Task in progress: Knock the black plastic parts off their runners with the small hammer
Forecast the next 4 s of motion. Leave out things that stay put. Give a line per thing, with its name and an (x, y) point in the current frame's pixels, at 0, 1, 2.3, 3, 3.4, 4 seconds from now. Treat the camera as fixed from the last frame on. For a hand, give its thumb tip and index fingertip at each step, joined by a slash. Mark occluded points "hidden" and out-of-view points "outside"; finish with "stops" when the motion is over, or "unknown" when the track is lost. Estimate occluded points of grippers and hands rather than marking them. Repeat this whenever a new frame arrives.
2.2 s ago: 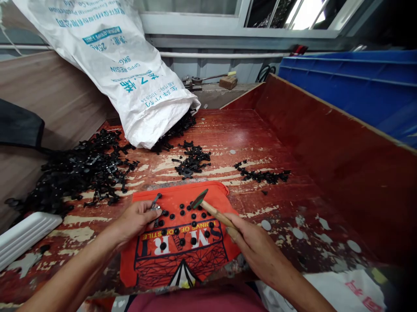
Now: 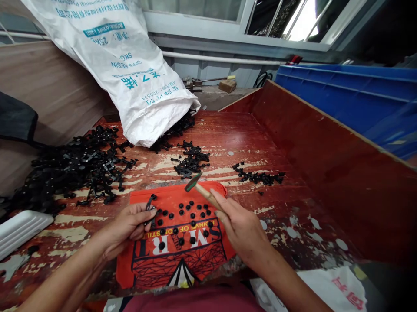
small hammer with wooden handle: (212, 200) (187, 213) (213, 209) (213, 218) (213, 218) (179, 226)
black plastic runner with parts: (150, 205) (154, 206) (141, 210) (145, 211) stops
left hand: (160, 210)/(150, 223) (166, 209)/(158, 216) (155, 218)/(149, 212) (158, 219)/(149, 213) stops
right hand: (222, 211)/(212, 191) (207, 226)/(189, 204) (225, 221)/(214, 200) (222, 228)/(208, 207) (222, 229)/(209, 208) (197, 235)/(182, 213)

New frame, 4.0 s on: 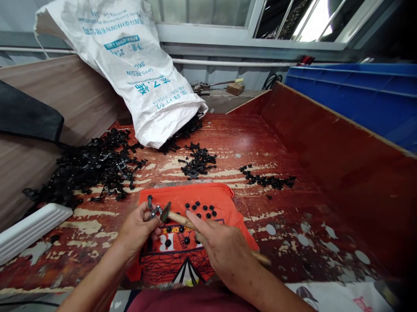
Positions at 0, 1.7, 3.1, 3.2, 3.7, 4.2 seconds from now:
small hammer with wooden handle: (186, 223) (242, 211) (226, 191) (226, 191) (227, 194) (172, 223)
black plastic runner with parts: (154, 209) (137, 210) (145, 206) stops
left hand: (167, 218)/(158, 212) (145, 215)/(141, 216) (158, 209)/(150, 210) stops
right hand: (202, 234)/(188, 212) (208, 199)/(203, 191) (214, 197)/(216, 194) (237, 199)/(242, 199) (244, 211)/(237, 197) (202, 243)/(191, 218)

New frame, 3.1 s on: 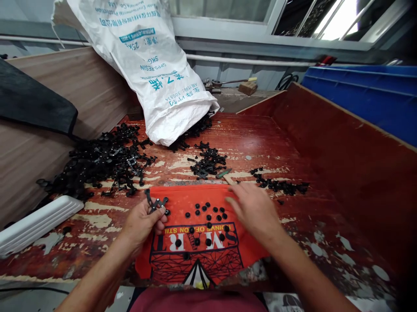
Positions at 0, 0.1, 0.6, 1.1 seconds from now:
small hammer with wooden handle: (240, 192) (240, 192) (243, 198) (189, 225)
right hand: (226, 199)/(227, 195) (248, 202)/(253, 202) (257, 215)/(248, 200) (214, 246)/(202, 219)

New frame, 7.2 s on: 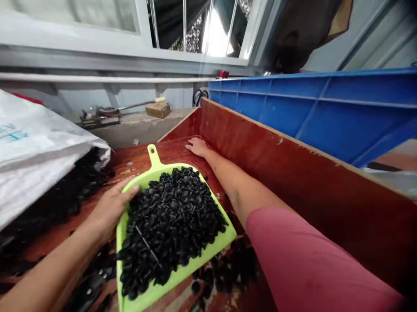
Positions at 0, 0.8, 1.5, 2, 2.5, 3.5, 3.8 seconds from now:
green dustpan full of black parts: (171, 227) (172, 220) (173, 215) stops
right hand: (183, 146)/(184, 141) (228, 261)/(221, 253) outside unknown

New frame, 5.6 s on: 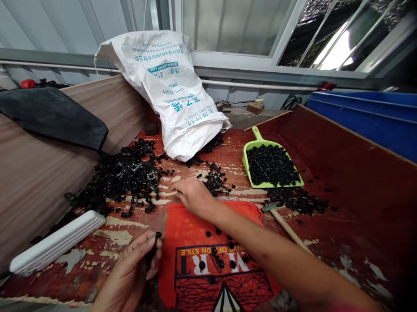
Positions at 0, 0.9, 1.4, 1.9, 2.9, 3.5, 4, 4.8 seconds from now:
small hammer with wooden handle: (287, 228) (287, 228) (302, 228) (230, 235) (218, 238) (249, 237) (209, 244) (263, 256)
black plastic runner with parts: (153, 247) (182, 230) (184, 230) (184, 227) (184, 229) (184, 229) (185, 221) (193, 235)
left hand: (157, 238)/(157, 243) (195, 229)/(188, 240) (195, 230)/(187, 241) (196, 229)/(186, 227) (192, 229)/(186, 227) (179, 243)/(177, 252) (186, 223)/(177, 240) (207, 231)/(194, 244)
right hand: (174, 195)/(172, 191) (294, 241)/(298, 235) (310, 240)/(305, 232) (242, 251)/(225, 222) (231, 250)/(217, 222) (256, 249)/(240, 222) (223, 261)/(206, 234) (276, 272)/(255, 243)

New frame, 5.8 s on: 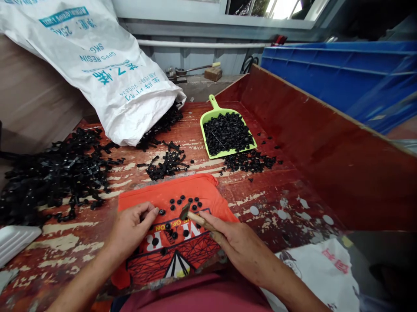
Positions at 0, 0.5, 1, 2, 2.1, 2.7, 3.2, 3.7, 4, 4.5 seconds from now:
small hammer with wooden handle: (203, 223) (185, 214) (180, 213) (215, 210) (215, 209) (213, 211) (208, 211) (210, 211) (209, 211) (191, 197)
black plastic runner with parts: (145, 215) (145, 214) (147, 213) (151, 202) (153, 199) (161, 188) (161, 189) stops
left hand: (158, 211)/(153, 220) (154, 211)/(148, 222) (154, 211)/(150, 223) (159, 208)/(157, 202) (160, 204)/(158, 200) (169, 196)/(167, 190) (173, 198)/(165, 197) (175, 199)/(166, 198) (175, 200)/(166, 200) (171, 200)/(169, 194)
right hand: (212, 230)/(194, 210) (200, 226)/(185, 203) (193, 226)/(179, 202) (219, 220)/(206, 197) (221, 219)/(208, 196) (220, 220)/(207, 198) (215, 221)/(202, 200) (217, 221)/(205, 201) (216, 221)/(204, 201) (203, 211)/(189, 189)

